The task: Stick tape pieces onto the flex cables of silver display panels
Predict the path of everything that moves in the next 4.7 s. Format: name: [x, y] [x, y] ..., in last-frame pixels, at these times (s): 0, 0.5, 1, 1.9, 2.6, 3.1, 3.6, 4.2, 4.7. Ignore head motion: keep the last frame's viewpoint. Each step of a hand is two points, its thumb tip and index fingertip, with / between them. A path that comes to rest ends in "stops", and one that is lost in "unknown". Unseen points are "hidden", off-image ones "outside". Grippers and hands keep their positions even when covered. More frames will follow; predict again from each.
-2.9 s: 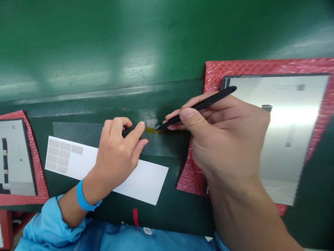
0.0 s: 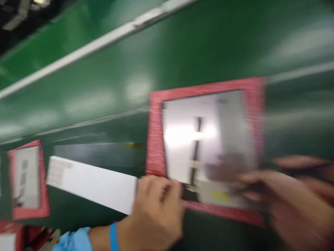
black tweezers: hidden [261, 174] [261, 171] [268, 169] [271, 168] [275, 169] [280, 170] [175, 171] [118, 172]
yellow tape piece: hidden [214, 194] [211, 189] [212, 189] [213, 188] [210, 187] [204, 188] [193, 199] [193, 199]
left hand: [183, 201]/[185, 186] [184, 195]/[187, 181] [189, 197]/[189, 182] [196, 205]/[198, 192] [199, 207]/[202, 190] [197, 201]/[200, 187] [203, 211]/[214, 190] [207, 242]/[200, 207] [105, 199]/[105, 182]

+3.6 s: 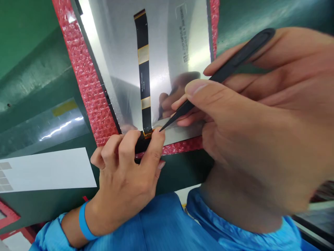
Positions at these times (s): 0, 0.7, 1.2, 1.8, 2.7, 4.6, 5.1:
black tweezers: [217, 79] [99, 138] [22, 176] [17, 173] [18, 170] hidden [197, 97]
yellow tape piece: [149, 135] [139, 152] [139, 152] [139, 152] [139, 152] [139, 152] hidden
grey tape piece: [5, 166] [5, 166] [5, 166] [5, 166] [5, 166] hidden [148, 147]
left hand: [152, 157]/[158, 133] [158, 182]/[148, 155] [62, 192]/[58, 174] [45, 184]/[36, 174] [46, 183]/[37, 173] [108, 182]/[118, 165] [126, 152]/[128, 142]

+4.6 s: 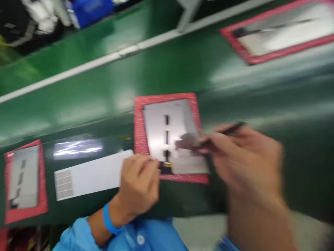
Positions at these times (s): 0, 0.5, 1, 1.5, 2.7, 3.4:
black tweezers: hidden [201, 144] [199, 143] [200, 143] [199, 142] [208, 143]
left hand: [156, 172]/[163, 165] [162, 169]/[166, 161] [164, 168]/[166, 162] [163, 168]/[170, 166] [161, 168]/[173, 164] [178, 176]/[177, 164]

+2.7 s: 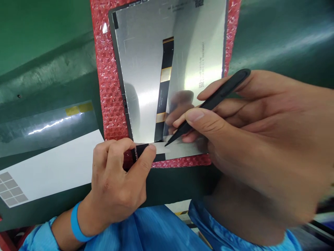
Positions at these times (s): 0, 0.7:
black tweezers: [208, 106] [220, 103]
left hand: [135, 157]/[153, 148] [159, 164]/[157, 144]
right hand: [181, 112]/[197, 103] [195, 101]/[211, 99]

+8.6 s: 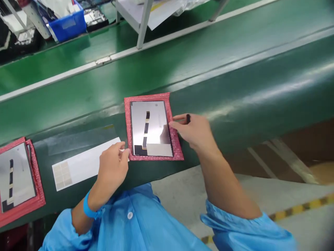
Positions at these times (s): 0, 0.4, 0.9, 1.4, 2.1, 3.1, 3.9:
black tweezers: [187, 119] [123, 164] [115, 123] [115, 116] [115, 117] [150, 129] [152, 127]
yellow tape piece: hidden [107, 132] [107, 132] [107, 132] [107, 131] [138, 144] [138, 142]
left hand: [127, 151]/[130, 150] [123, 180]/[127, 184] [105, 140]/[107, 140] [107, 139]/[105, 132] [108, 139]/[105, 131] [130, 147]/[132, 142] [130, 147]/[133, 143]
right hand: [169, 124]/[176, 122] [123, 150]/[120, 163] [107, 126]/[112, 126] [111, 121]/[112, 121] [112, 122]/[110, 122] [142, 131]/[148, 129] [144, 130]/[149, 129]

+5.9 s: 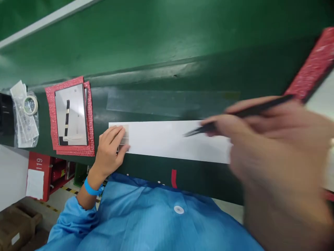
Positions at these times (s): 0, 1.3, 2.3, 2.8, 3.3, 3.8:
black tweezers: hidden [150, 117] [145, 116] [159, 118] outside outside
grey tape piece: [125, 141] [125, 141] [125, 137] [133, 139] outside outside
left hand: [127, 144]/[125, 130] [137, 147]/[129, 130] [136, 147]/[130, 129] [134, 146]/[127, 128] [214, 149]/[232, 145] [285, 140]/[306, 136]

